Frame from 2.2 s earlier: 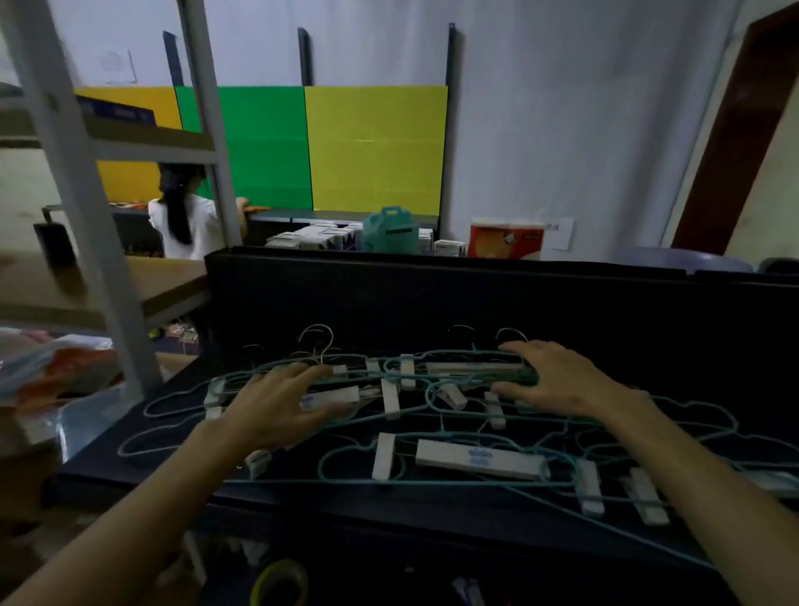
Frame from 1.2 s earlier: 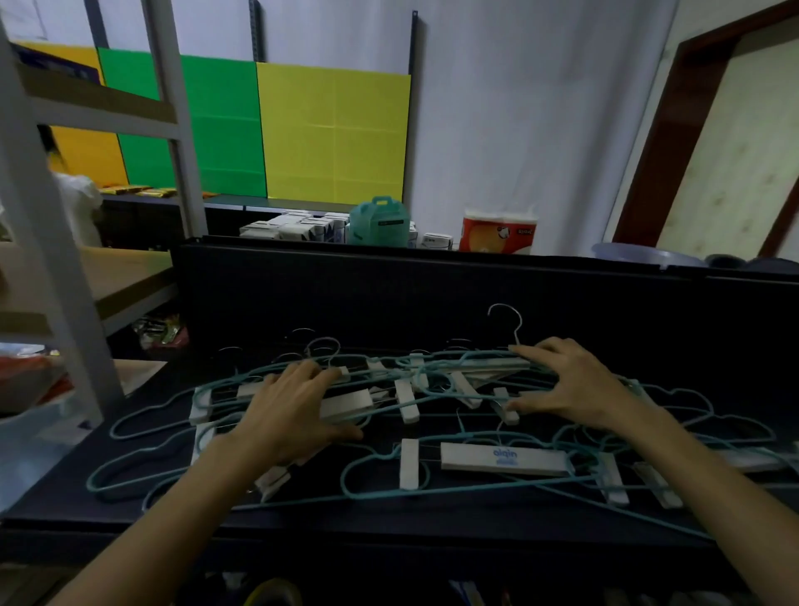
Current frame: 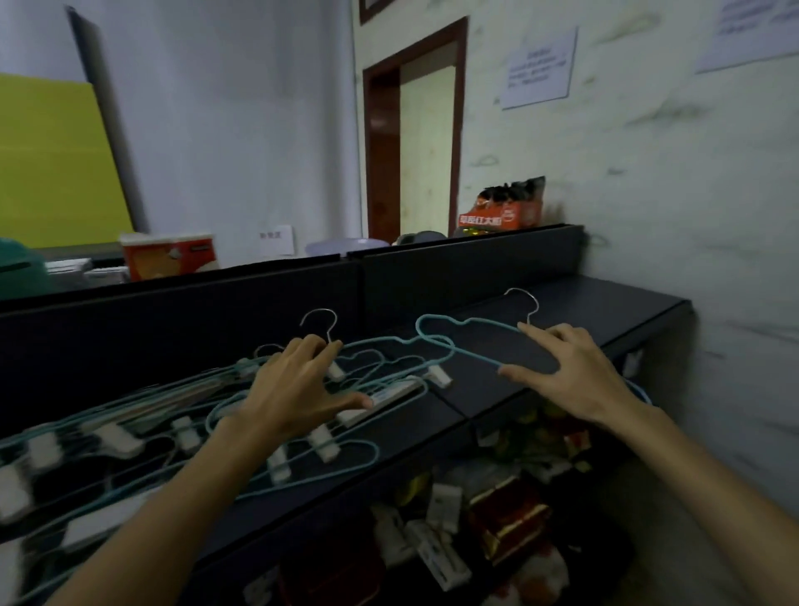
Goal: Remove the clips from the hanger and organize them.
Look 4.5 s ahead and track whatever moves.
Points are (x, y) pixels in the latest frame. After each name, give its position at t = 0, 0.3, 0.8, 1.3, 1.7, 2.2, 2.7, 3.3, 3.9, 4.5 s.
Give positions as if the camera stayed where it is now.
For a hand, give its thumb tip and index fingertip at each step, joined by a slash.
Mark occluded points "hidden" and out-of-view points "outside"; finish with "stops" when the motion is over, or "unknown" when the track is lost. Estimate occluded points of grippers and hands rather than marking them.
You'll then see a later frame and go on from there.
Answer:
teal wire hanger: (331, 372) (432, 369) (459, 340) stops
teal wire hanger: (531, 356) (605, 351) (572, 320) (545, 310) (530, 307) (519, 313) (472, 332) (461, 337) (459, 338) (436, 339)
left hand: (374, 401)/(339, 332) (479, 383)/(440, 337) (489, 343)/(467, 310) (486, 336)/(467, 315) (484, 336)/(462, 318) (463, 333)/(444, 313) (421, 337)/(407, 314) (412, 341)/(397, 318) (410, 341)/(394, 321) (442, 349)/(407, 334)
right hand: (505, 368)/(518, 318) (593, 362)/(593, 318) (557, 326)/(562, 297) (533, 310)/(536, 290) (523, 305)/(519, 288) (509, 310)/(506, 295) (460, 332)/(461, 309) (448, 339)/(451, 317) (449, 338)/(449, 315) (465, 337)/(449, 313)

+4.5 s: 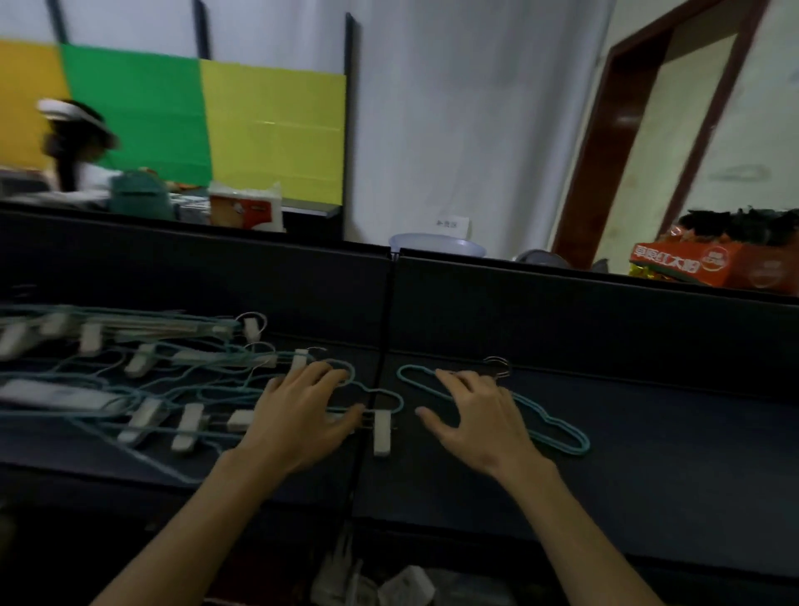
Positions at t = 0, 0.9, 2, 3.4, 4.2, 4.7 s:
left hand: (367, 402)/(351, 362) outside outside outside outside outside
right hand: (419, 404)/(437, 361) outside outside outside outside outside

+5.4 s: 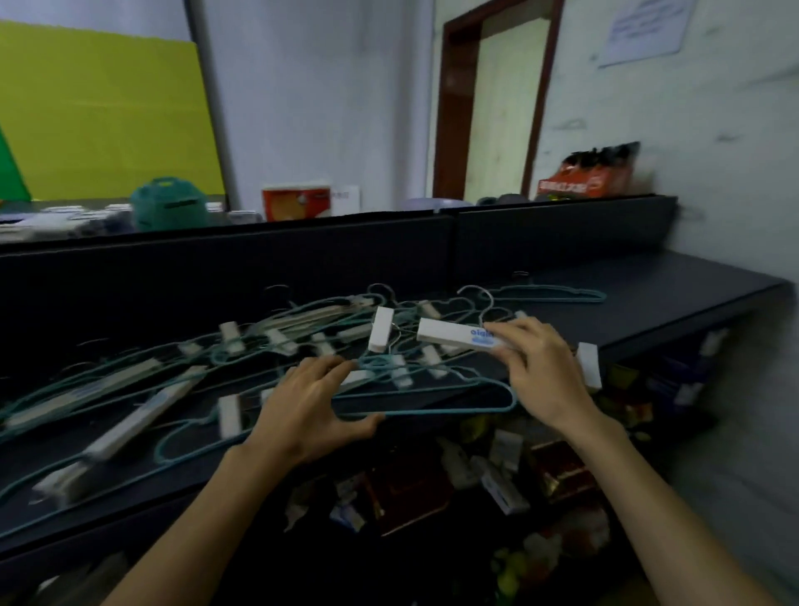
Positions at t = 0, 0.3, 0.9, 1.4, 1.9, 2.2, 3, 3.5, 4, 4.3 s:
teal wire hanger: (397, 391) (504, 383) (555, 321) (526, 301) (517, 310) (518, 310) (517, 313) (509, 310) stops
white clip hanger: (482, 337) (648, 341) (673, 298) (620, 259) (594, 254) (591, 256) (598, 259) (666, 276) outside outside
left hand: (387, 416)/(357, 357) (528, 399)/(490, 362) (583, 320)/(555, 285) (549, 293)/(530, 268) (540, 296)/(521, 275) (542, 292)/(523, 272) (540, 297)/(522, 278) (594, 293)/(579, 273) (745, 307)/(719, 298) (773, 304)/(746, 298)
right hand: (497, 344)/(486, 322) (662, 352)/(650, 329) (682, 306)/(674, 289) (626, 265)/(620, 253) (600, 259)/(590, 249) (596, 262)/(586, 251) (604, 266)/(595, 255) (675, 284)/(667, 268) outside outside

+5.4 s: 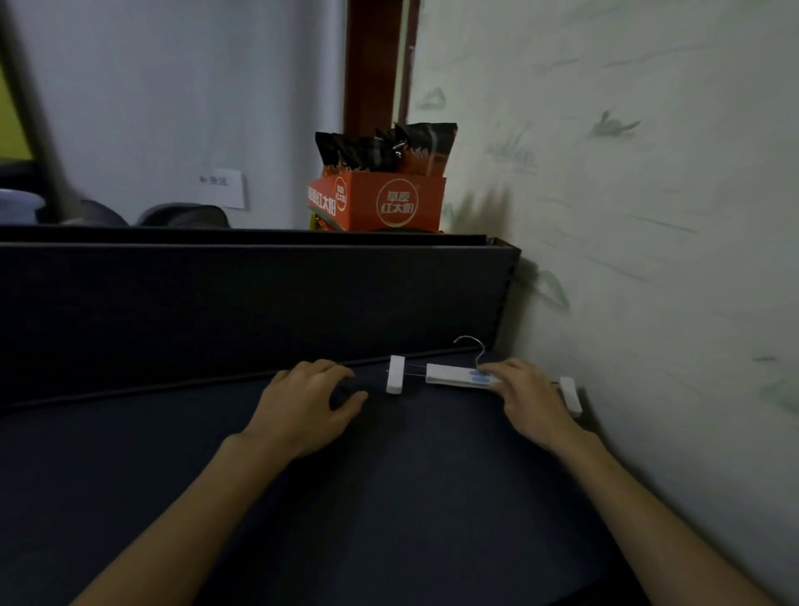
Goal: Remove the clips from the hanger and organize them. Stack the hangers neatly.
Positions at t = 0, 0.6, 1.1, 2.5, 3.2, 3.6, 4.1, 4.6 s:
left hand: (367, 391)/(356, 367) (396, 402)/(376, 377) (290, 514)/(245, 485) unknown
right hand: (494, 381)/(478, 365) (490, 382)/(479, 352) (375, 433)/(373, 377) unknown

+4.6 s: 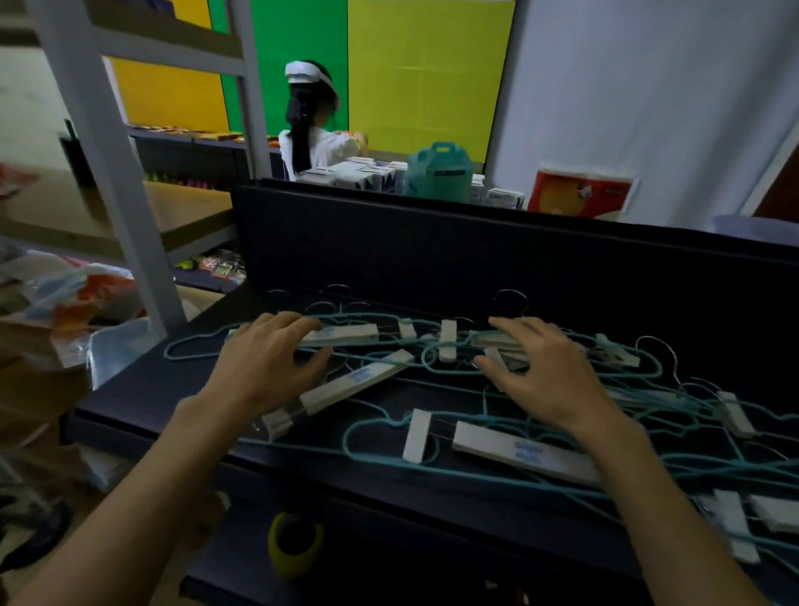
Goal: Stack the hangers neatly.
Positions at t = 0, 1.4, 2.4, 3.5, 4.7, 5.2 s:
teal wire hanger: (327, 337) (318, 338) (569, 401) outside outside outside
teal wire hanger: (531, 355) (518, 361) outside outside outside outside
left hand: (330, 350)/(320, 322) (345, 355)/(334, 305) (642, 486)/(615, 365) outside outside outside
right hand: (477, 356)/(490, 312) (494, 386)/(515, 322) outside outside outside outside

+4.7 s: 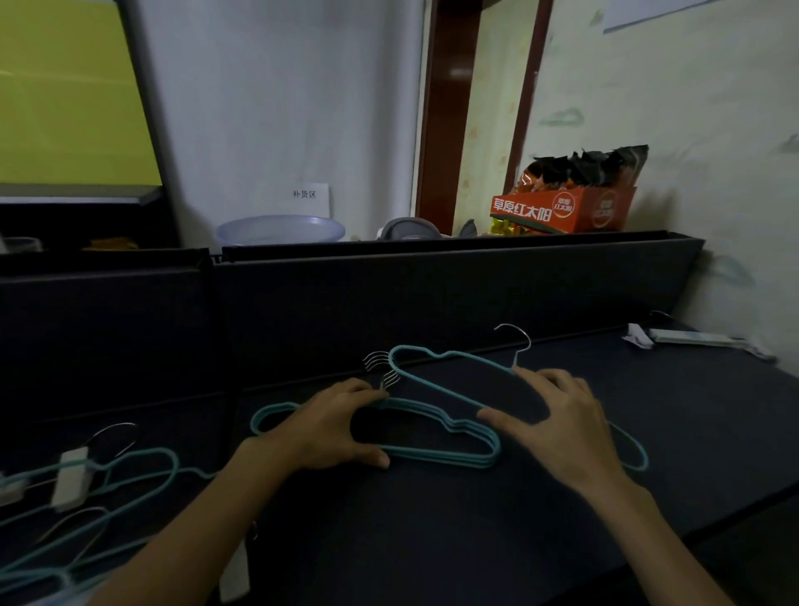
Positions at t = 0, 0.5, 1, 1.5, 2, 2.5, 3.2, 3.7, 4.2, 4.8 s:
teal wire hanger: (514, 400) (461, 411) (380, 419) (383, 421) (392, 419) (392, 419) hidden hidden hidden hidden
left hand: (393, 460)/(391, 386) (336, 446)/(322, 370) (260, 440)/(253, 370) (252, 444)/(252, 378) (233, 468)/(216, 406) outside unknown
right hand: (486, 413)/(512, 365) (428, 436)/(452, 376) (323, 447)/(365, 386) (328, 449)/(377, 387) (273, 444)/(307, 385) outside unknown

